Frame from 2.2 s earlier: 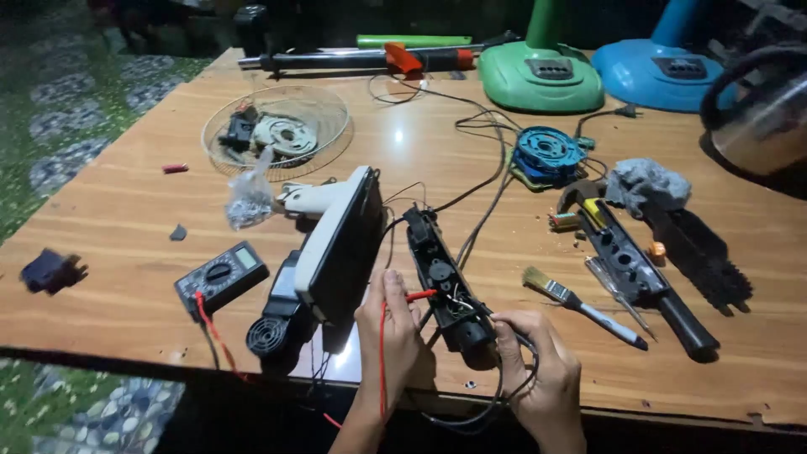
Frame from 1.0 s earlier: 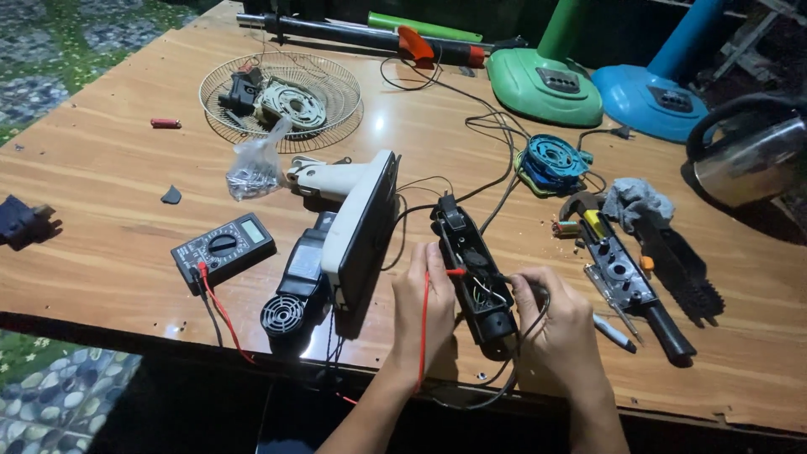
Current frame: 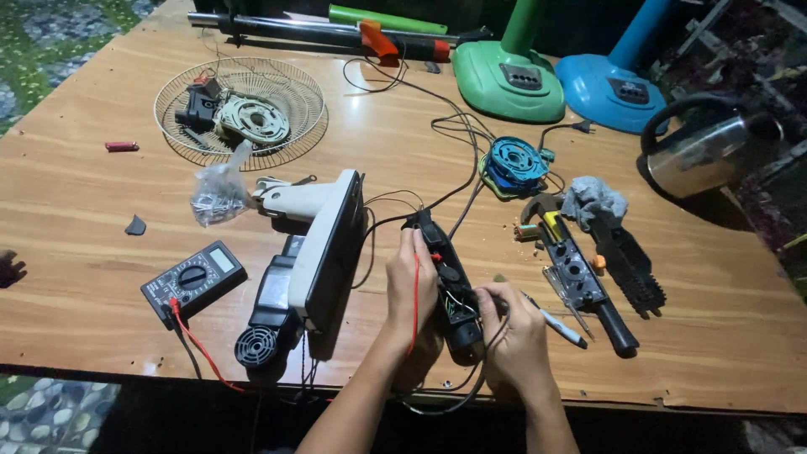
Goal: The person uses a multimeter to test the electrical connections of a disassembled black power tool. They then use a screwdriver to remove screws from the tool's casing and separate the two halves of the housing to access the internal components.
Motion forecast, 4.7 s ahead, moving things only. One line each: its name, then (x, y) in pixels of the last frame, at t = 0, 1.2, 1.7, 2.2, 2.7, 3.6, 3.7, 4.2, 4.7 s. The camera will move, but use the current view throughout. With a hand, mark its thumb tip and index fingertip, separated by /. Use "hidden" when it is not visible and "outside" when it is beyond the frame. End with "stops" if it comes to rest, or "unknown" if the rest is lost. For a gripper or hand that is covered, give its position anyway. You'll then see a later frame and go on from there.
left hand: (417, 239)/(424, 249) (424, 237)/(425, 248) (422, 236)/(421, 244) (433, 219)/(427, 232) (429, 212)/(425, 226) (417, 216)/(419, 227) (419, 211)/(418, 226) (423, 212)/(421, 224) (427, 216)/(424, 233)

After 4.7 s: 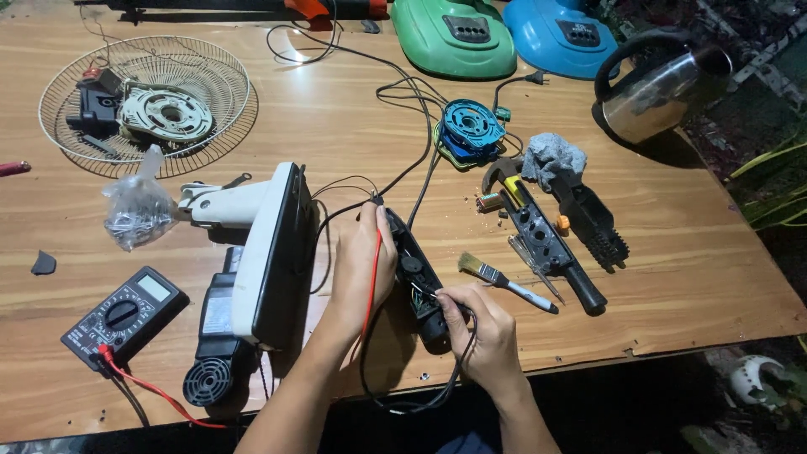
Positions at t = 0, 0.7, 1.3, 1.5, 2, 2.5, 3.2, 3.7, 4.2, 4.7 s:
black multimeter probe: (451, 301) (433, 314) (436, 316) (435, 316) (438, 318) (438, 317) (441, 323) (440, 332) (439, 297) (437, 296)
left hand: (381, 211)/(381, 229) (373, 227)/(382, 219) (379, 211)/(381, 225) (379, 215)/(380, 227) (380, 213)/(381, 226) (380, 216)/(380, 227) (369, 230)/(379, 227) (364, 241)/(379, 232) (379, 216)/(385, 222) (382, 216)/(390, 226)
right hand: (443, 302)/(440, 295) (430, 316)/(427, 302) (433, 320)/(430, 305) (435, 321)/(431, 305) (437, 323)/(434, 308) (437, 321)/(432, 306) (440, 329)/(436, 314) (436, 337)/(429, 327) (423, 291)/(426, 296) (424, 290)/(423, 296)

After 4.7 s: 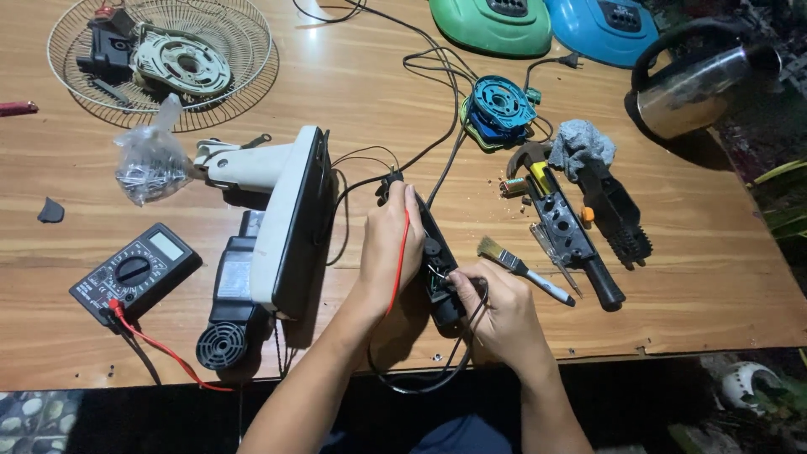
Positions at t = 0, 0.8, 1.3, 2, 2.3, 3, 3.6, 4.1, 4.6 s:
black plastic switch housing with cord: (431, 253) (433, 253) (389, 255) (389, 255) (389, 255) (389, 255) (389, 255) (389, 255) (409, 240)
red multimeter probe: hidden (424, 224) (389, 297) (354, 322) (350, 332) stops
black multimeter probe: (464, 280) (469, 284) (423, 323) (382, 319) (406, 309) (405, 343) (390, 325) (445, 296) (467, 273)
left hand: (408, 193)/(413, 204) (408, 192)/(412, 207) (365, 311)/(374, 311) (359, 344)/(339, 342) (344, 365)/(333, 353) (387, 397)/(371, 386) (371, 396)/(356, 410) (356, 402)/(350, 414) (385, 381)/(371, 367)
right hand: (451, 273)/(448, 279) (464, 283)/(462, 282) (430, 343)/(427, 328) (408, 354)/(381, 330) (434, 340)/(403, 314) (426, 311)/(435, 286) (396, 345)/(402, 348) (450, 309)/(457, 301) (474, 282)/(481, 275)

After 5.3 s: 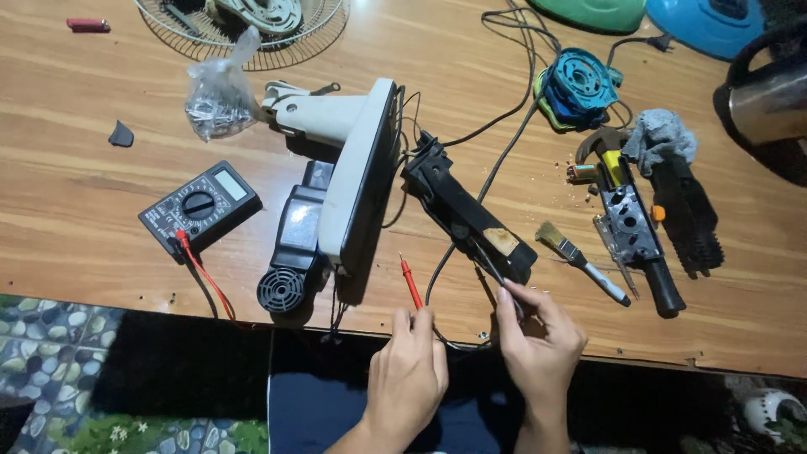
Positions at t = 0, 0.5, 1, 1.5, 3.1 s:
red multimeter probe: (411, 284) (421, 282) (421, 282) (422, 326) (302, 357)
black multimeter probe: (494, 274) (475, 293) (479, 279) (511, 248) (387, 390)
left hand: (433, 336)/(430, 322) (435, 299)/(412, 311) (429, 296)/(412, 320) (428, 347)/(416, 357) (336, 372)/(332, 382)
right hand: (502, 294)/(505, 285) (483, 317)/(487, 311) (484, 310)/(494, 288) (515, 271)/(522, 253) (418, 399)/(412, 388)

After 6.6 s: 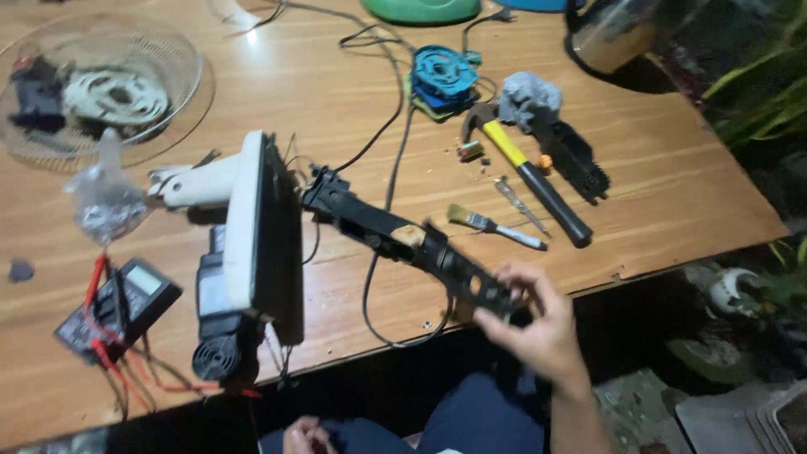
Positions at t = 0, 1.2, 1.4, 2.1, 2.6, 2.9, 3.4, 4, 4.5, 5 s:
black plastic switch housing with cord: (372, 224) (366, 221) (365, 224) (373, 240) (380, 237) (380, 237) (375, 232) (392, 229) (378, 233) (400, 222)
black plastic cover plate with holes: (469, 279) (357, 428) (343, 390) (354, 302) (372, 291) (371, 300) (351, 335) (351, 369) (338, 319) (376, 292)
left hand: (294, 430)/(316, 422) (292, 407)/(366, 393) (276, 376)/(356, 364) (301, 279)/(341, 278) (326, 238)/(358, 266) (329, 244)/(366, 279) (304, 285)/(359, 309) (299, 322)/(356, 342) (284, 290)/(343, 302) (337, 267)/(366, 277)
right hand: (480, 318)/(502, 280) (382, 251)/(382, 251) (383, 258)/(385, 259) (393, 280)/(390, 278) (393, 284)/(391, 277) (388, 290)/(384, 279) (417, 261)/(412, 236) (420, 251)/(420, 237) (403, 254)/(407, 222) (400, 327)/(398, 304)

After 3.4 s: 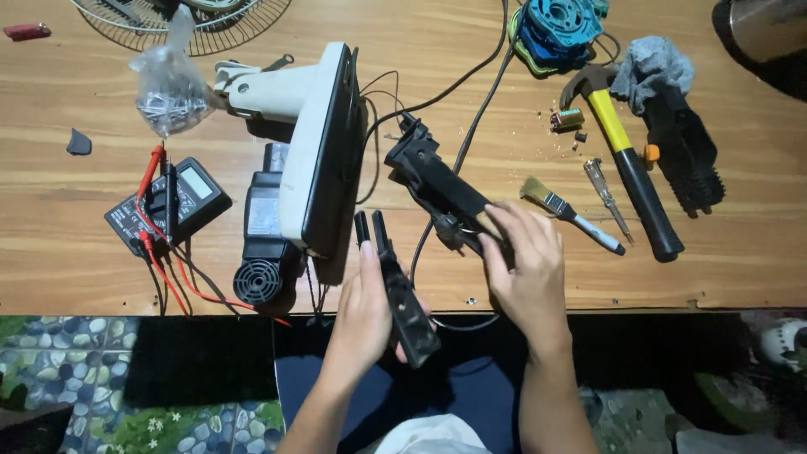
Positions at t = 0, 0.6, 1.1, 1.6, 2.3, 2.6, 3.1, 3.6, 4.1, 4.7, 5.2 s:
black plastic switch housing with cord: (448, 192) (464, 193) (454, 195) (483, 189) (483, 196) (483, 192) (469, 186) (464, 201) (459, 201) (457, 203) (460, 209)
black plastic cover plate with holes: (400, 298) (393, 333) (389, 278) (437, 259) (551, 200) (524, 192) (541, 183) (505, 191) (490, 194) (503, 188) (507, 194)
left hand: (363, 233)/(412, 271) (350, 271)/(403, 306) (342, 234)/(398, 260) (403, 223)/(426, 239) (463, 226)/(457, 234) (483, 203)/(462, 199) (454, 197)/(467, 210) (448, 207)/(466, 216) (441, 218)/(476, 243) (449, 225)/(474, 241) (456, 234)/(418, 201)
right hand: (486, 235)/(488, 206) (490, 225)/(492, 208) (475, 225)/(488, 190) (455, 303)/(459, 279) (550, 259)/(563, 227) (533, 232)/(534, 209) (556, 234)/(542, 212) (530, 232)/(508, 216) (486, 232)/(496, 211) (491, 212)/(499, 211) (506, 223)/(504, 219)

